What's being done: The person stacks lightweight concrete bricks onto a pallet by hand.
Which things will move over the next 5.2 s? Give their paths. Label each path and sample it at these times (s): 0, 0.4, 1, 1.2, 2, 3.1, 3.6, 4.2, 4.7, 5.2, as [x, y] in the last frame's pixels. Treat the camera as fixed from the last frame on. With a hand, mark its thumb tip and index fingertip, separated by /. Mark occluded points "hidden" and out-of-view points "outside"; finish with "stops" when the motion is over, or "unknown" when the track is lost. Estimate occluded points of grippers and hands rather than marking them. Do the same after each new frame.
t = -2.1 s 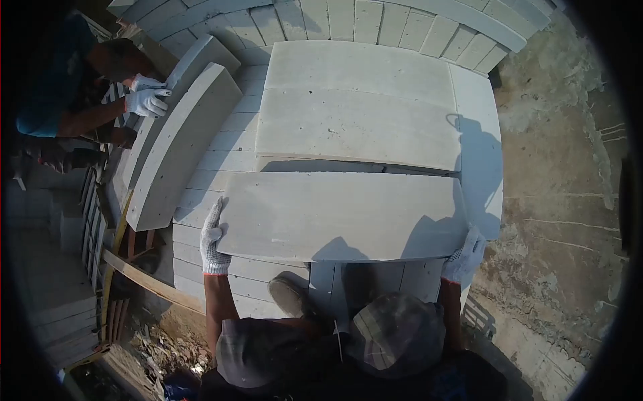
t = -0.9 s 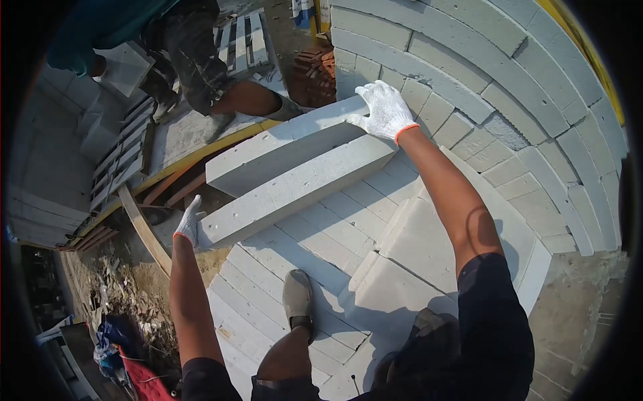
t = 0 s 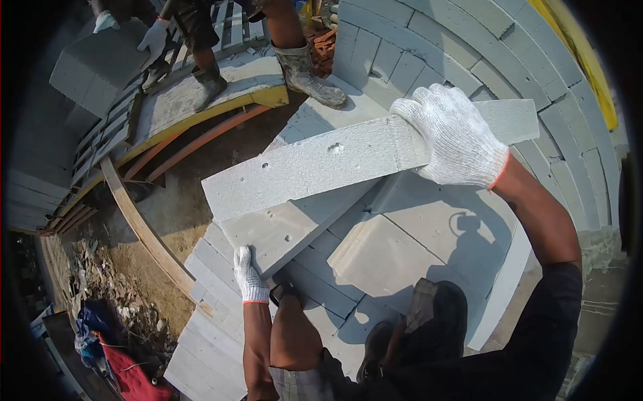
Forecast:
light grey concrete brick: [301, 216] [348, 181] [355, 176] [355, 176] [355, 176] [355, 176] [355, 176] [355, 176] [355, 176] hidden
light grey concrete brick: [367, 152] [482, 231] [483, 265] [481, 261] [474, 244] [474, 246] [470, 243] [389, 162] [322, 190] [357, 172]
light grey concrete brick: [102, 65] [102, 65] [102, 65] [102, 65] [287, 132] [296, 128] stops
left hand: [245, 247]/[242, 242] [321, 240]/[310, 241] [323, 252]/[320, 256] [260, 238]/[255, 233] [265, 208]/[257, 213] [232, 183]/[231, 183] [266, 204]/[238, 204] [330, 276]/[341, 271] [221, 235]/[242, 225] [285, 217]/[284, 218]
right hand: [423, 156]/[405, 108] [504, 298]/[525, 263] [493, 305]/[514, 280] [496, 301]/[516, 271] [478, 283]/[501, 255] [482, 284]/[506, 257] [480, 276]/[506, 256] [417, 145]/[437, 143] [358, 172]/[357, 179] [330, 157]/[342, 136]

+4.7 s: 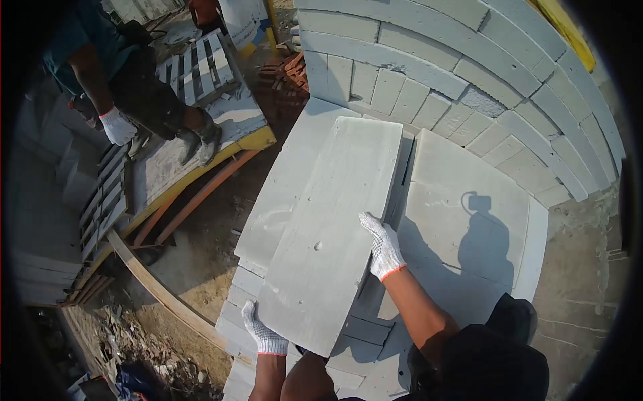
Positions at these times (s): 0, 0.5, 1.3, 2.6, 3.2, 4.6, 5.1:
light grey concrete brick: [332, 231] [364, 201] [360, 212] stops
light grey concrete brick: hidden hidden [49, 176] [299, 181] [300, 193] stops
light grey concrete brick: hidden hidden hidden hidden hidden [200, 134] [410, 148]
left hand: [245, 306]/[262, 290] [302, 270]/[301, 270] [135, 286]/[146, 276] [252, 253]/[258, 255] [215, 250]/[228, 241] [100, 271]/[106, 245] [303, 85]/[308, 93]
right hand: [364, 216]/[365, 219] [333, 208]/[339, 181] [132, 216]/[104, 144] [331, 187]/[349, 165] [340, 215]/[359, 186] [299, 42]/[291, 30] [511, 177]/[499, 175]

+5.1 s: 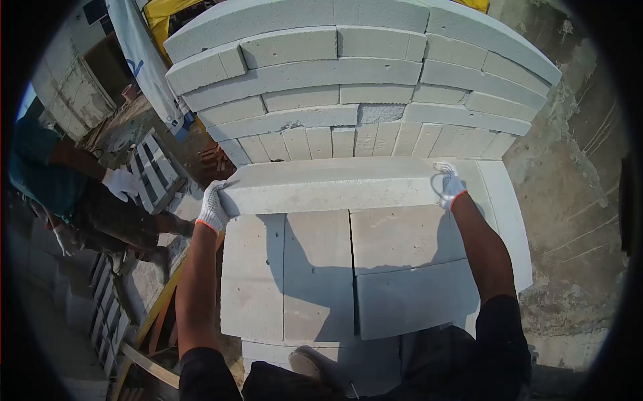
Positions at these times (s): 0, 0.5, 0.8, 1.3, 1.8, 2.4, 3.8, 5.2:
light grey concrete brick: [337, 185] [320, 148] [300, 147] [308, 146] stops
light grey concrete brick: hidden hidden hidden [50, 263] [78, 273] [368, 264] [462, 148] [468, 141]
left hand: [222, 179]/[230, 181] [234, 141]/[236, 140] [217, 147]/[219, 142] [177, 272]/[173, 265] unknown
right hand: [440, 161]/[430, 164] [419, 119]/[413, 125] [401, 122]/[400, 130] [316, 156]/[334, 126] [118, 176]/[120, 180] [482, 227]/[470, 216] [530, 149]/[520, 154] [213, 175]/[211, 172]

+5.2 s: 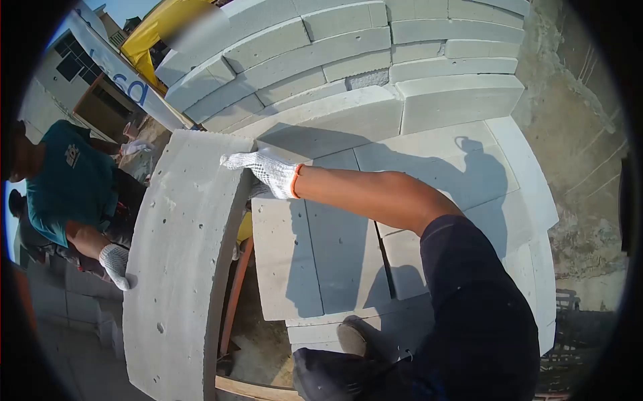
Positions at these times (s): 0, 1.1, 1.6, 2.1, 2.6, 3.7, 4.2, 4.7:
light grey concrete brick: [183, 261] [466, 113] stops
light grey concrete brick: hidden hidden [110, 285] [110, 285] [213, 264] [474, 133] stops
light grey concrete brick: hidden hidden hidden hidden hidden hidden [100, 313] [141, 311]
left hand: [181, 396]/[177, 378] [413, 96]/[414, 112] [391, 133]/[394, 149] outside/[154, 379] [196, 392]/[194, 374] [420, 117]/[424, 137] [274, 258]/[289, 258] outside/[126, 384]
right hand: [230, 162]/[228, 163] [525, 92]/[527, 98] [496, 140]/[491, 141] [239, 174]/[250, 174] [304, 148]/[280, 151] [532, 97]/[540, 111] [422, 191]/[418, 169] [160, 165]/[167, 176]

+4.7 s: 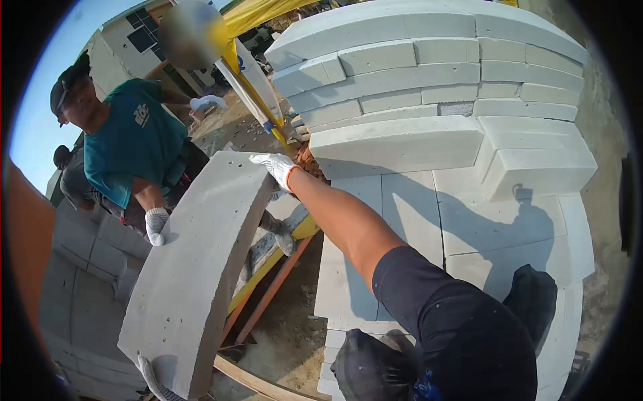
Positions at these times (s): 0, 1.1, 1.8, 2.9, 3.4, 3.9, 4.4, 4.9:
light grey concrete brick: [196, 271] [566, 197] [547, 189] stops
light grey concrete brick: hidden hidden hidden [288, 201] [555, 254] [554, 218] [551, 207] [551, 207]
left hand: [134, 363]/[143, 339] [523, 206]/[511, 203] [485, 175]/[487, 177] [189, 318]/[196, 296] [493, 225]/[494, 232] [498, 205]/[506, 228] [486, 206]/[465, 205] [218, 385]/[232, 373]
right hand: [258, 138]/[257, 152] [600, 172]/[600, 192] [599, 174]/[590, 170] [393, 129]/[381, 114] [614, 251]/[609, 248] [599, 183]/[599, 195] [597, 164]/[598, 160] [376, 299]/[361, 269]

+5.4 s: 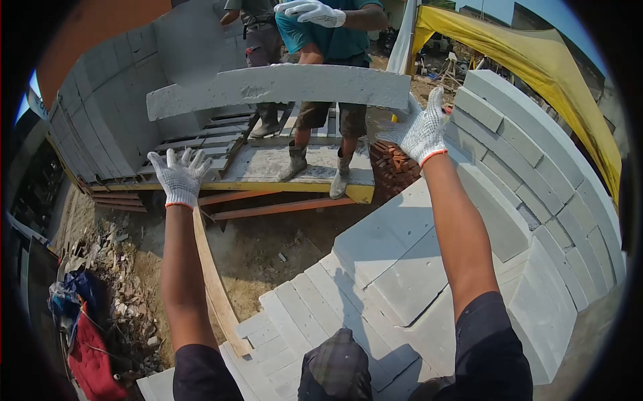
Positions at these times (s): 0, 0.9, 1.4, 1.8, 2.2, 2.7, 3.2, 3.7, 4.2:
light grey concrete brick: [279, 88] [497, 361] [508, 357] [510, 354] [505, 357] stops
light grey concrete brick: hidden hidden hidden hidden hidden [262, 95] [280, 142] [503, 360] [515, 376]
left hand: [151, 152]/[175, 148] [443, 293]/[442, 297] [508, 309]/[492, 325] [511, 320]/[490, 308] [515, 318]/[495, 301] [275, 240]/[271, 243] [132, 222]/[151, 194] [417, 269]/[428, 245] [499, 340]/[493, 319]

